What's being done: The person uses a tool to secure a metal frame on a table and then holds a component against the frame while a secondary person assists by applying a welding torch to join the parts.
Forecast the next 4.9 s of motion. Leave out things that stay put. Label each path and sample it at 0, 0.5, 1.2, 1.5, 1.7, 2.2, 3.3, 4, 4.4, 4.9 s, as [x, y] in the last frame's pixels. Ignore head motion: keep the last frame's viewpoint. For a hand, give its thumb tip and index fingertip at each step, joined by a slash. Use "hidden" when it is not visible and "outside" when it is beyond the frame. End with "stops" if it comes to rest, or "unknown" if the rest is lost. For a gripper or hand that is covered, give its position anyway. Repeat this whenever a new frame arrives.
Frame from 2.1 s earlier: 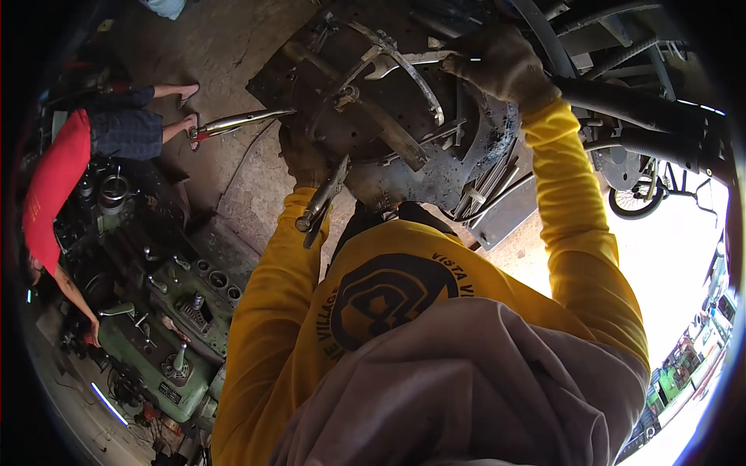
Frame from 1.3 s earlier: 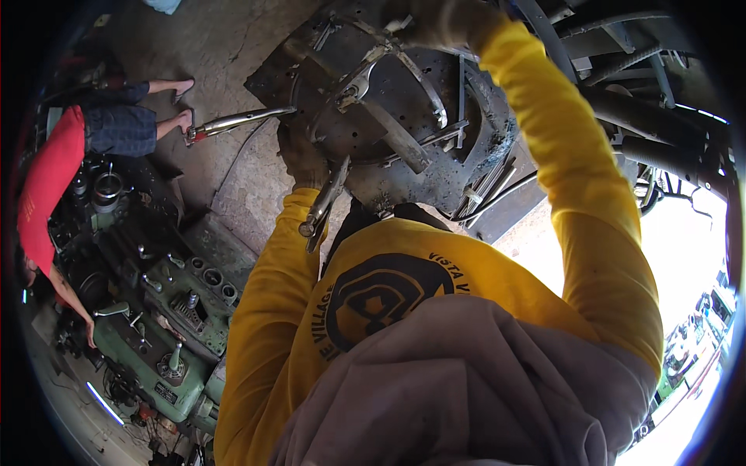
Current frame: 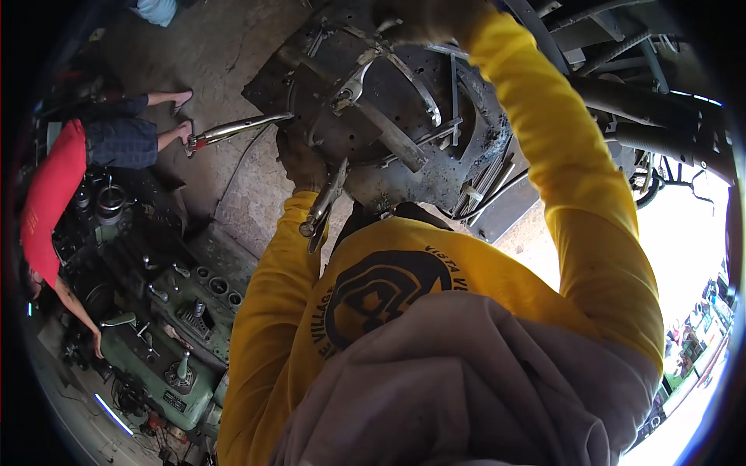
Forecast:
silver open-end wrench: [368, 58] [408, 59] [371, 55] [359, 56] [360, 57] [424, 65] [347, 50] [386, 73] [396, 62] [362, 54]
left hand: [303, 125]/[297, 115] [317, 136]/[301, 114] [311, 127]/[294, 117] [329, 134]/[296, 119] [330, 134]/[298, 115] [331, 131]/[300, 109] [300, 125]/[295, 117] [319, 130]/[301, 116] [328, 139]/[305, 114] [299, 126]/[297, 118]
right hand: [381, 41]/[370, 13] [436, 51]/[442, 42] [383, 30]/outside [367, 30]/[364, 3] [378, 35]/[374, 8] [456, 59]/[467, 55] [353, 30]/[340, 9] [409, 61]/[418, 48] [419, 49]/[419, 34] [374, 32]/[359, 7]

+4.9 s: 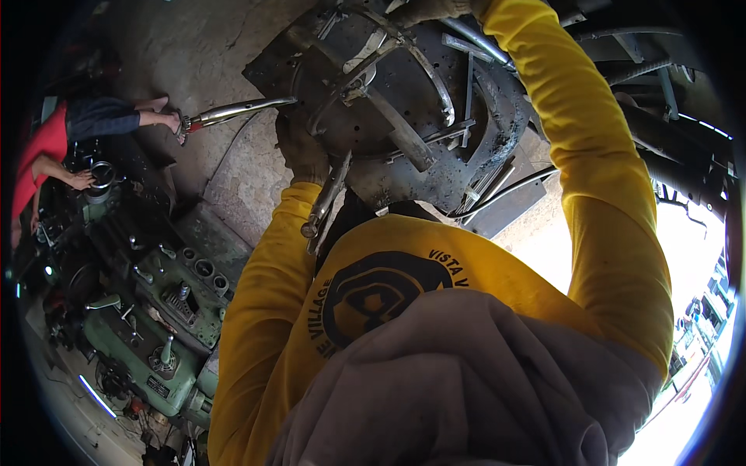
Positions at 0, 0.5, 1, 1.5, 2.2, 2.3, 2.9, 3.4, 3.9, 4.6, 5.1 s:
silver open-end wrench: [378, 41] [373, 49] [419, 57] [389, 49] [413, 85] [429, 65] [374, 46] [411, 86] [394, 49] [414, 76] [388, 48]
left hand: [302, 110]/[300, 101] [296, 111]/[309, 105] [330, 126]/[303, 103] [332, 121]/[303, 102] [324, 117]/[304, 103] [331, 119]/[305, 103] [304, 113]/[302, 103] [310, 113]/[302, 100] [321, 120]/[305, 105] [324, 119]/[305, 103] [324, 114]/[308, 102]
right hand: [395, 20]/outside [394, 27]/[385, 7] [461, 62]/[461, 50] [415, 26]/outside [451, 90]/[453, 87] [465, 65]/[469, 65] [398, 22]/outside [455, 95]/[454, 86] [415, 24]/outside [456, 77]/[459, 74] [416, 32]/outside

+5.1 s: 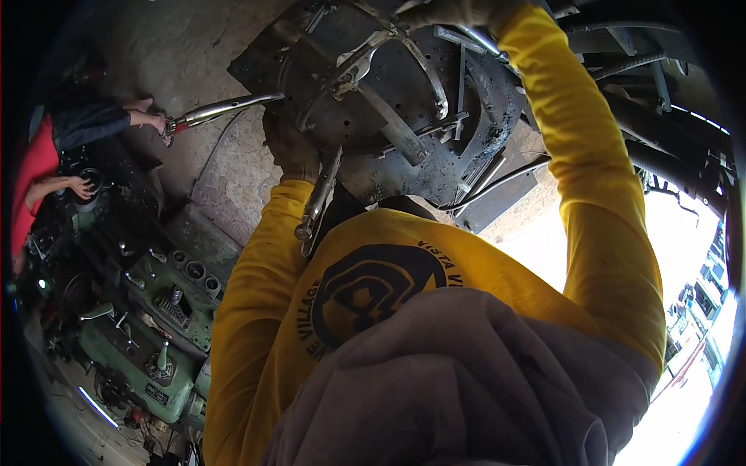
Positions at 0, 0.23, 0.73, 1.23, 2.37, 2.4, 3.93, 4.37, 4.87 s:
silver open-end wrench: [377, 41] [370, 45] [415, 55] [357, 38] [373, 48] [380, 50] [415, 62] [380, 44] [407, 80]
left hand: [311, 110]/[294, 98] [307, 111]/[292, 99] [322, 120]/[292, 100] [308, 113]/[290, 100] [290, 103]/[292, 96] [289, 103]/[293, 96] [322, 114]/[291, 94] [312, 113]/[287, 99] [313, 107]/[293, 94]
right hand: [406, 24]/outside [396, 30]/[394, 8] [442, 50]/[455, 46] [386, 15]/outside [401, 30]/outside [409, 38]/outside [443, 61]/[456, 67] [409, 27]/outside [436, 76]/[438, 65]

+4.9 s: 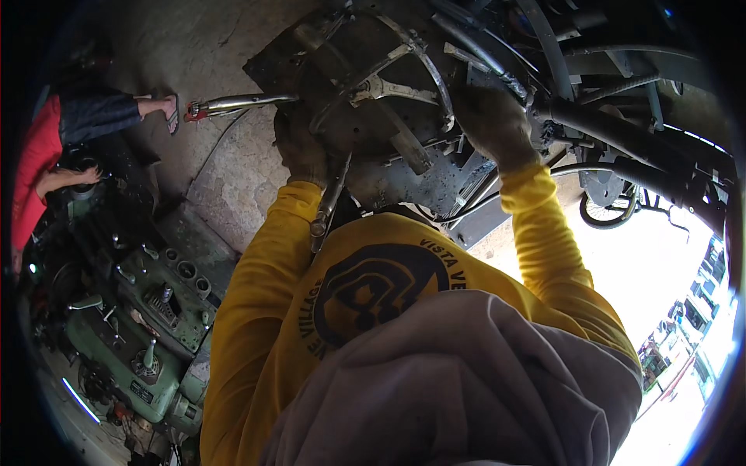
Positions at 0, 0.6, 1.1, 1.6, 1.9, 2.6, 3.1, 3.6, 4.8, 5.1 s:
silver open-end wrench: [415, 93] [405, 61] [401, 73] [416, 65] [396, 55] [383, 48] [385, 51] [423, 91] [395, 49] [395, 55]
left hand: [322, 113]/[303, 98] [311, 114]/[301, 102] [307, 116]/[299, 101] [312, 109]/[297, 98] [312, 108]/[299, 99] [302, 114]/[291, 95] [311, 108]/[301, 97] [309, 119]/[296, 99] [312, 113]/[298, 98] [304, 110]/[292, 97]
right hand: [442, 91]/[445, 81] [438, 49]/[446, 22] [426, 61]/[440, 54] [457, 52]/[465, 53] [440, 31]/[450, 20] [397, 16]/[406, 3] [397, 20]/[409, 7] [458, 86]/[462, 97] [406, 20]/[407, 0] [417, 27]/[430, 20]

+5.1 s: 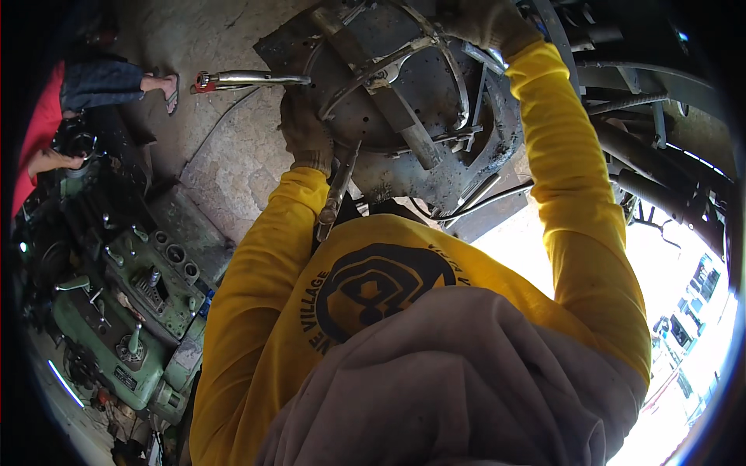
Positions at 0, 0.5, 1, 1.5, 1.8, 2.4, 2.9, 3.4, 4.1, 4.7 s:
silver open-end wrench: [408, 49] [431, 82] [420, 53] [409, 49] [434, 84] [451, 66] [445, 68] [462, 76] hidden hidden
left hand: [310, 96]/[299, 82] [316, 101]/[303, 84] [305, 98]/[294, 82] [307, 96]/[300, 82] [312, 102]/[300, 84] [312, 92]/[306, 79] [317, 95]/[306, 74] [315, 105]/[326, 98] [351, 6]/outside [343, 8]/[376, 0]
right hand: [435, 23]/[448, 18] [462, 78]/[470, 89] [455, 36]/[470, 28] [434, 34]/[445, 24] [459, 82]/[469, 97] [479, 71]/[490, 81] [478, 97]/[483, 88] [499, 165]/[511, 151] [371, 292]/[374, 292] [373, 273]/[374, 274]

